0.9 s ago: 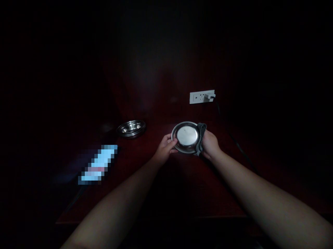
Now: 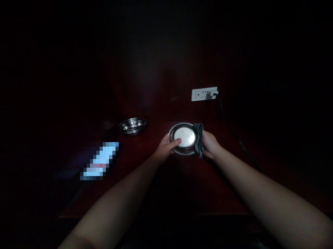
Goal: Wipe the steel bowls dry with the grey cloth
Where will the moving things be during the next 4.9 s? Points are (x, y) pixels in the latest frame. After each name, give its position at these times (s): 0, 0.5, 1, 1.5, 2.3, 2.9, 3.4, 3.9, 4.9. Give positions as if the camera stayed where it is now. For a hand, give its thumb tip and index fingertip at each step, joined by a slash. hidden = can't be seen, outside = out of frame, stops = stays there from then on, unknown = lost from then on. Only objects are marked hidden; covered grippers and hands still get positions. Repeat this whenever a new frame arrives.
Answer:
steel bowl: (184, 139) (185, 143) (186, 141) (186, 137) (185, 146) (185, 137) (185, 144) (186, 136) (185, 138)
right hand: (194, 126)/(191, 131) (193, 127)/(190, 133) (196, 125)/(191, 132) (196, 124)/(192, 130) (191, 129)/(190, 137) (198, 124)/(192, 129) (191, 129)/(189, 135) (199, 123)/(195, 128) (195, 126)/(192, 131)

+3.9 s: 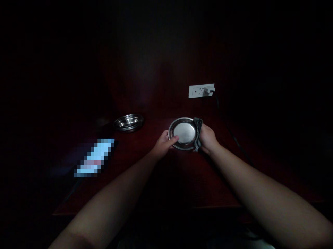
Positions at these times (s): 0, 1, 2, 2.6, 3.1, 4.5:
steel bowl: (183, 133) (182, 135) (183, 139) (182, 136) (182, 147) (182, 132)
grey cloth: (198, 133) (196, 136) (195, 137) (197, 136) (196, 141) (196, 135)
right hand: (196, 120)/(192, 126) (192, 123)/(189, 128) (193, 122)/(189, 129) (192, 122)/(190, 129) (185, 133)/(186, 137) (195, 122)/(190, 127)

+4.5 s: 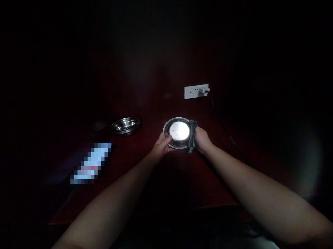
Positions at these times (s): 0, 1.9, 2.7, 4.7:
left hand: (172, 135)/(172, 131) (176, 139)/(171, 132) (177, 142)/(172, 129) (178, 141)/(174, 130)

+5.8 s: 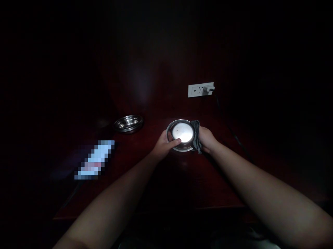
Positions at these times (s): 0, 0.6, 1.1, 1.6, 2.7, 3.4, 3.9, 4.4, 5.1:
steel bowl: (182, 136) (181, 136) (182, 138) (180, 144) (181, 132) (181, 147) (184, 130) (181, 144) (185, 129)
grey cloth: (197, 136) (196, 136) (197, 138) hidden (196, 135) (195, 143) (199, 133) (196, 142) (200, 132)
left hand: (182, 140)/(176, 130) (181, 140)/(176, 130) (179, 139)/(177, 132) (175, 134)/(177, 135) (173, 133)/(175, 131) (173, 134)/(177, 135) (171, 131)/(175, 130) (172, 133)/(176, 135) (175, 134)/(175, 133)

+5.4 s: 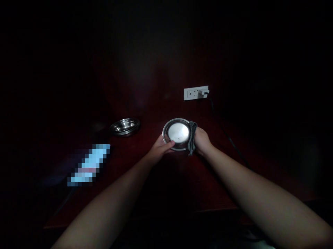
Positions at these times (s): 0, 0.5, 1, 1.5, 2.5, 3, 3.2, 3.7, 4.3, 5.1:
steel bowl: (177, 134) (177, 141) (177, 145) (178, 136) (176, 151) (181, 134) (177, 136) (176, 145) (177, 144) (178, 138)
grey cloth: (192, 137) (191, 141) (189, 143) (192, 138) (189, 146) (194, 136) (191, 138) (190, 142) (191, 142) (193, 140)
left hand: (176, 142)/(173, 133) (171, 138)/(172, 134) (168, 136)/(171, 136) (174, 141)/(173, 136) (170, 138)/(172, 140) (170, 138)/(172, 136) (171, 138)/(172, 135) (167, 135)/(171, 135) (164, 132)/(173, 134) (171, 139)/(175, 137)
right hand: (191, 123)/(186, 128) (186, 127)/(184, 134) (186, 127)/(182, 135) (192, 121)/(184, 129) (180, 131)/(178, 140) (195, 121)/(189, 127) (191, 122)/(185, 129) (183, 128)/(182, 136) (186, 126)/(184, 133) (187, 128)/(186, 134)

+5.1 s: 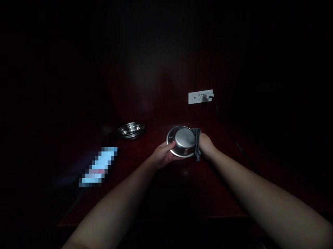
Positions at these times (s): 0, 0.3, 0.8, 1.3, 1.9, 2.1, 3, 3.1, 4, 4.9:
steel bowl: (183, 141) (182, 144) (179, 140) (175, 140) (178, 141) (178, 142) (175, 142) (175, 142) (180, 142) (182, 142)
grey cloth: (197, 143) (197, 144) (196, 138) (195, 136) (189, 136) (187, 138) (178, 140) (178, 141) (182, 140) (186, 141)
left hand: (175, 142)/(180, 141) (173, 139)/(177, 138) (171, 136)/(176, 134) (170, 136)/(174, 133) (178, 141)/(179, 137) (178, 141)/(180, 137) (177, 141)/(178, 133) (178, 142)/(179, 134) (179, 144)/(186, 140) (189, 155)/(193, 147)
right hand: (192, 131)/(191, 138) (191, 131)/(190, 139) (198, 125)/(197, 135) (204, 123)/(197, 128) (193, 128)/(188, 129) (187, 132)/(182, 131) (180, 145)/(172, 136) (179, 147)/(172, 136) (179, 145)/(176, 127) (180, 144)/(179, 126)

